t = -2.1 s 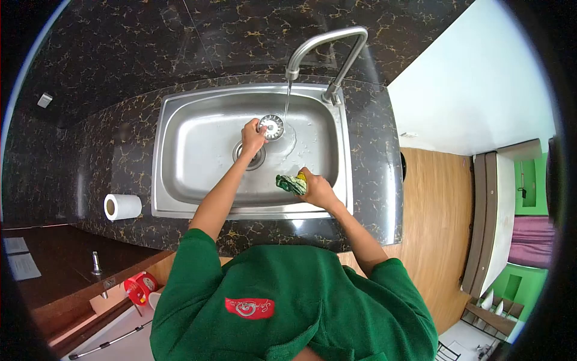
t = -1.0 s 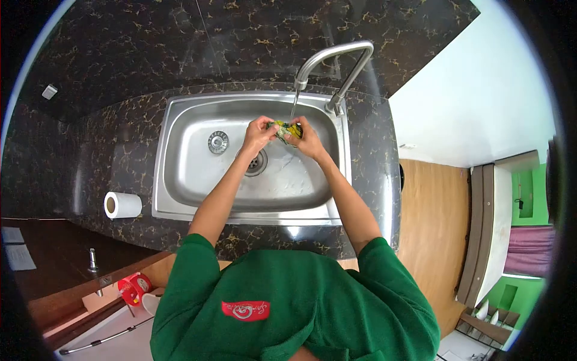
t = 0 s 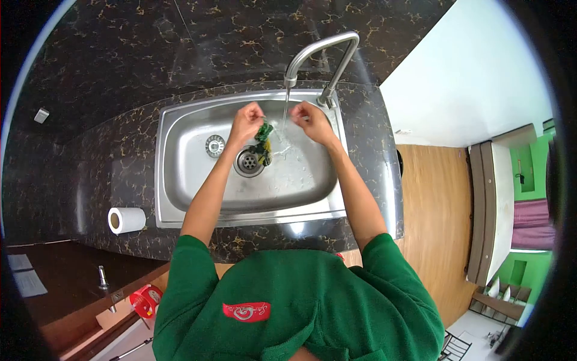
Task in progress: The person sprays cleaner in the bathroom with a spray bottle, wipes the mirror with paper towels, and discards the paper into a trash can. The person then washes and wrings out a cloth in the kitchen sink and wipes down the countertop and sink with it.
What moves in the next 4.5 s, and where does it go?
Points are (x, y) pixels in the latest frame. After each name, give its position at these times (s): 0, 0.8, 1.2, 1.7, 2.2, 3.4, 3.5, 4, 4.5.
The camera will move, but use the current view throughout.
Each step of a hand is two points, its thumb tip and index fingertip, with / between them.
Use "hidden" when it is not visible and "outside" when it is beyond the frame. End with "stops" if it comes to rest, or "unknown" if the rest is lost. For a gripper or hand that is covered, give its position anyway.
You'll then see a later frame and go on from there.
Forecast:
green and yellow striped cloth: (263, 144) (274, 126) (283, 123) (296, 122) (292, 126) (255, 186) (258, 183) (268, 166) (262, 154)
left hand: (261, 121)/(260, 119) (267, 104)/(261, 101) (267, 109)/(257, 109) (281, 125)/(279, 113) (289, 137)/(285, 116) (261, 192)/(257, 182) (257, 182)/(253, 180) (250, 131)/(246, 147) (267, 127)/(263, 135)
right hand: (293, 117)/(295, 112) (306, 112)/(306, 106) (298, 112)/(296, 101) (314, 118)/(315, 112) (297, 129)/(297, 117) (266, 183)/(265, 178) (272, 181)/(271, 174) (291, 151)/(259, 166) (253, 169)/(256, 172)

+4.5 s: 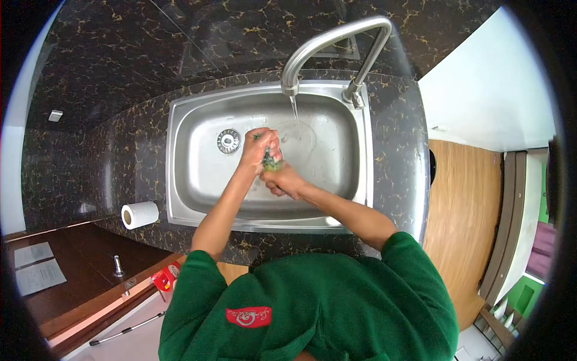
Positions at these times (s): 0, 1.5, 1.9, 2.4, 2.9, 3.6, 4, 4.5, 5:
green and yellow striped cloth: (270, 162) (268, 154) (278, 180) (270, 154) (287, 144) (311, 131) (299, 128) (302, 135) (288, 127)
left hand: (276, 132)/(271, 141) (269, 128)/(265, 137) (235, 134)/(229, 140) (280, 126)/(275, 135) (277, 124)/(273, 129) (295, 127)/(292, 124) (290, 113)/(285, 114) (295, 112)/(286, 117) (237, 120)/(231, 124)
right hand: (260, 178)/(264, 180) (257, 159)/(265, 158) (290, 176)/(221, 215) (258, 158)/(264, 164) (256, 159)/(263, 151) (327, 118)/(322, 123) (299, 137)/(307, 120) (307, 134)/(310, 124) (338, 122)/(343, 117)

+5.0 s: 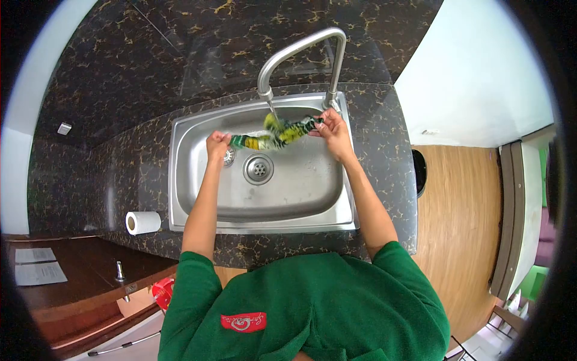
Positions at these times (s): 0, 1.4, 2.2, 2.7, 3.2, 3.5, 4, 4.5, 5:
green and yellow striped cloth: (275, 135) (284, 143) (290, 156) (293, 143) (296, 134) (294, 135) (282, 141) (276, 165) (268, 176)
left hand: (231, 134)/(227, 137) (274, 120)/(265, 113) (287, 139)/(286, 138) (286, 123)/(292, 112) (285, 111)/(283, 100) (281, 111)/(278, 100) (250, 153)/(244, 141) (281, 174)/(278, 160) (258, 167)/(266, 158)
right hand: (316, 125)/(320, 120) (293, 133)/(299, 119) (315, 126)/(317, 117) (329, 104)/(340, 103) (329, 103)/(340, 106) (336, 102)/(345, 102) (293, 140)/(288, 128) (300, 158)/(282, 148) (260, 189)/(263, 180)

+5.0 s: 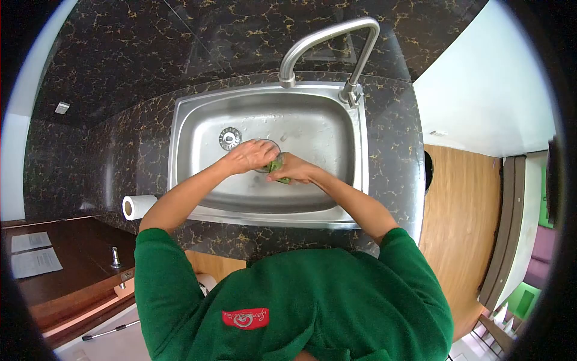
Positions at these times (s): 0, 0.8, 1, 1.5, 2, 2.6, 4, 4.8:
round metal sink strainer: (230, 138) (230, 138) (230, 138) (230, 138) (230, 138) (230, 138) (230, 138) (253, 139)
green and yellow striped cloth: (277, 167) (265, 144) (264, 151) (259, 194) (264, 148) (230, 149) (236, 135) (334, 215)
left hand: (266, 156)/(275, 148) (258, 127)/(260, 132) (247, 116)/(250, 133) (246, 143)/(236, 165) (261, 118)/(259, 133) (243, 133)/(233, 156) (244, 96)/(241, 116) (251, 140)/(253, 137)
right hand: (268, 180)/(271, 170) (273, 154)/(279, 139) (261, 170)/(269, 147) (265, 218)/(254, 223) (253, 156)/(267, 151) (250, 203)/(242, 209) (228, 136)/(239, 115) (327, 226)/(339, 211)

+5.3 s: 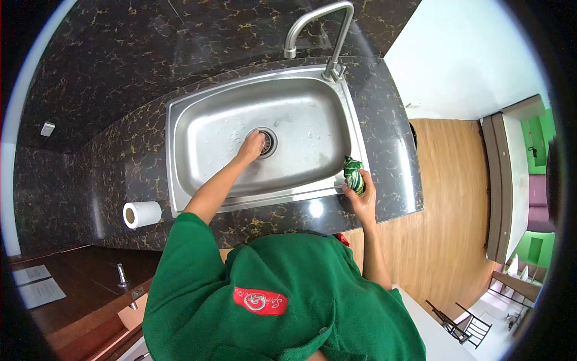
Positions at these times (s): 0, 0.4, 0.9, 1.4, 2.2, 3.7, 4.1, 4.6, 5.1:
green and yellow striped cloth: (353, 176) (345, 171) (321, 171) (309, 184) (325, 203) (343, 194) (369, 211) (352, 190) (413, 201)
left hand: (260, 142)/(261, 141) (263, 144)/(263, 141) (315, 158)/(320, 156) (317, 167)/(310, 164) (314, 193)/(319, 182) (295, 197)/(296, 163) (298, 219)/(300, 201) (293, 178)/(285, 177) (416, 209)/(412, 187)
right hand: (347, 187)/(355, 172) (339, 182)/(347, 165) (332, 171)/(331, 166) (320, 182)/(324, 177) (349, 186)/(352, 184) (443, 196)/(438, 185) (446, 213)/(445, 202) (408, 176)/(410, 166) (426, 201)/(429, 187)

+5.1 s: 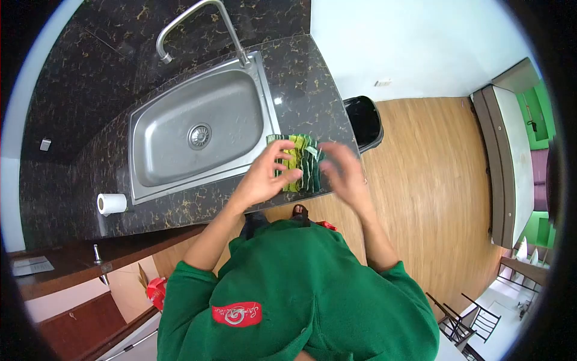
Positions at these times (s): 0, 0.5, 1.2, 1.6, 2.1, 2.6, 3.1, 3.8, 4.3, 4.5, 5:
green and yellow striped cloth: (297, 163) (276, 51) (286, 49) (310, 178) (160, 207) (145, 219) (110, 138) (89, 179) (87, 213) (108, 191) (91, 224)
white paper towel roll: (112, 204) (112, 204) (112, 204) (112, 204) (112, 204) (111, 202) (107, 224) (126, 251) (160, 294) (171, 310) (186, 320)
left hand: (300, 172)/(294, 147) (225, 222)/(221, 213) (215, 227)/(211, 220) (211, 241)/(210, 237) (192, 291)/(198, 289) (96, 225)/(93, 220) (83, 228)/(91, 231) (100, 279)/(117, 274) (143, 316)/(156, 314) (152, 327)/(165, 321) (166, 325)/(182, 322)
right hand: (325, 164)/(326, 146) (263, 58)/(264, 41) (279, 59)/(282, 45) (308, 194)/(313, 170) (152, 220)/(145, 201) (147, 234)/(139, 217) (105, 143)/(101, 130) (91, 185)/(87, 185) (83, 209)/(81, 203) (110, 197)/(104, 188) (94, 229)/(89, 231)

